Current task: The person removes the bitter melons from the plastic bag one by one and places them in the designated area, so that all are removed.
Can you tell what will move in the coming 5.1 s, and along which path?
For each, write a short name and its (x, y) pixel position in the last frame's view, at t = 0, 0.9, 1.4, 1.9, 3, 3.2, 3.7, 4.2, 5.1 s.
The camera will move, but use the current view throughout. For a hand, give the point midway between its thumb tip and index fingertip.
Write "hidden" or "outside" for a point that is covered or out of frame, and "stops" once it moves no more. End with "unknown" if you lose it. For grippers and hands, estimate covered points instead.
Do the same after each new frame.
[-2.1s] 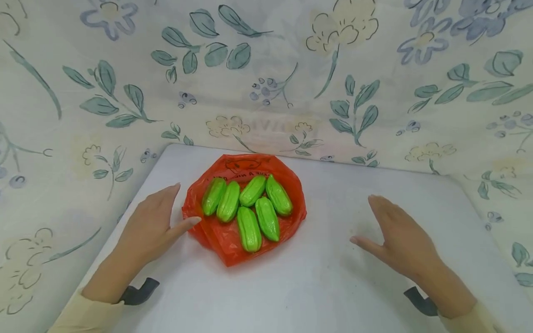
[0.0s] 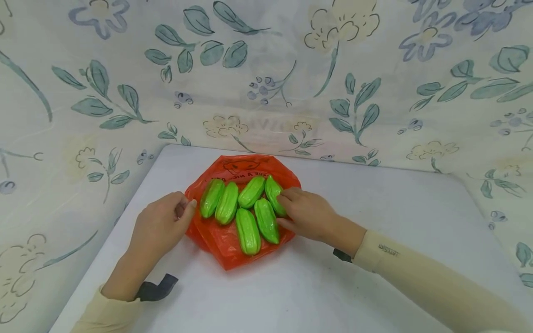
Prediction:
green bitter melon: (275, 194) (273, 193) (273, 192) (273, 192) (272, 193) (273, 192) (280, 192) (290, 190) (318, 189)
right hand: (264, 212) (265, 210) (266, 208) (267, 205) (266, 204) (267, 202) (274, 203) (282, 201) (309, 199)

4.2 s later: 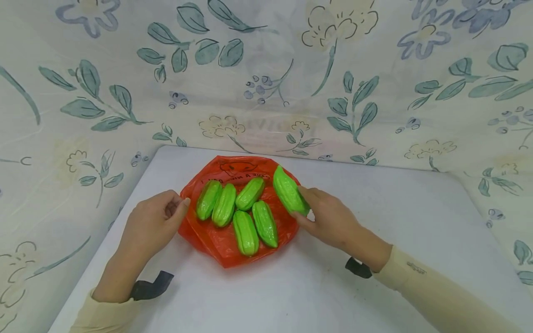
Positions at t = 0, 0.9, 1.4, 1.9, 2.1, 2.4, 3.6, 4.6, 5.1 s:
green bitter melon: (289, 191) (318, 191) (331, 199) (333, 203) (330, 205) (328, 204) (324, 206) stops
right hand: (281, 202) (308, 199) (320, 207) (322, 211) (319, 212) (317, 212) (315, 208) (291, 205) (266, 213)

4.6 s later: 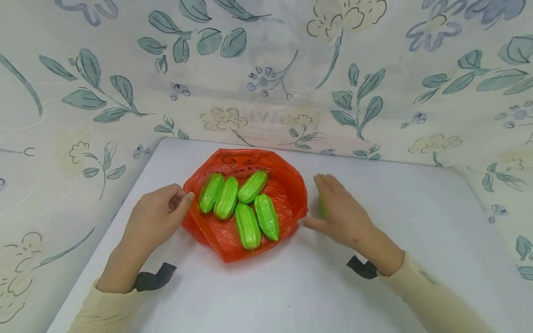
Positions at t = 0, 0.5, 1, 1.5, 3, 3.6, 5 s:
right hand: (293, 199) (269, 207) (256, 216) (253, 217) (254, 219) (256, 222) (260, 220)

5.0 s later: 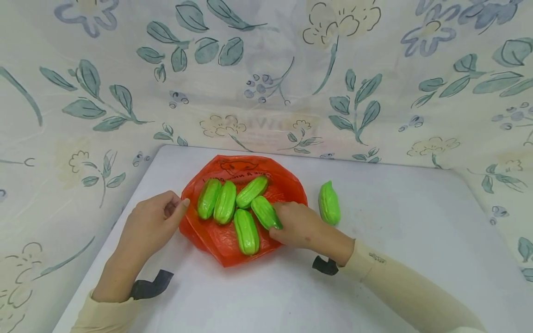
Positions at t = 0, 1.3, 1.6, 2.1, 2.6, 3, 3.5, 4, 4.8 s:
green bitter melon: (266, 214) (280, 209) (282, 209) (290, 212) (305, 211) (320, 208) (337, 204) (348, 200) (348, 200)
right hand: (259, 225) (272, 216) (274, 217) (282, 220) (298, 219) (312, 217) (330, 212) (338, 206) (338, 203)

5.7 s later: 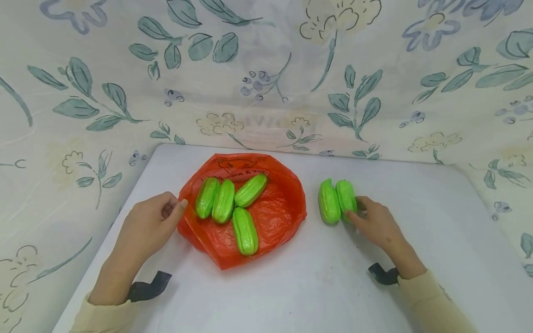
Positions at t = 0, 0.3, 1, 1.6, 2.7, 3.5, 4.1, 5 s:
right hand: (336, 204) (336, 202) (335, 201) (333, 203) (286, 203) (246, 217) (235, 229) (232, 235)

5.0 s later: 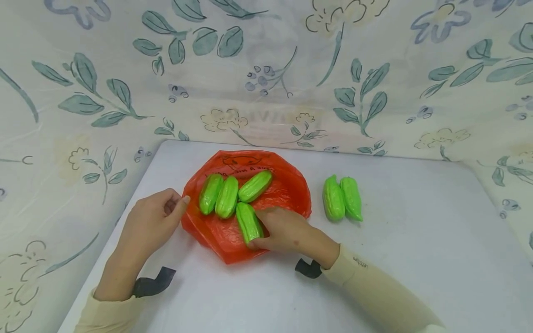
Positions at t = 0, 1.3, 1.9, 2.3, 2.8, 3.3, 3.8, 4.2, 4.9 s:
green bitter melon: (249, 225) (252, 224) (253, 222) (255, 220) (258, 218) (262, 220) (272, 219) (293, 213) (328, 209)
right hand: (236, 232) (247, 237) (249, 234) (251, 231) (251, 225) (259, 225) (272, 227) (292, 225) (326, 224)

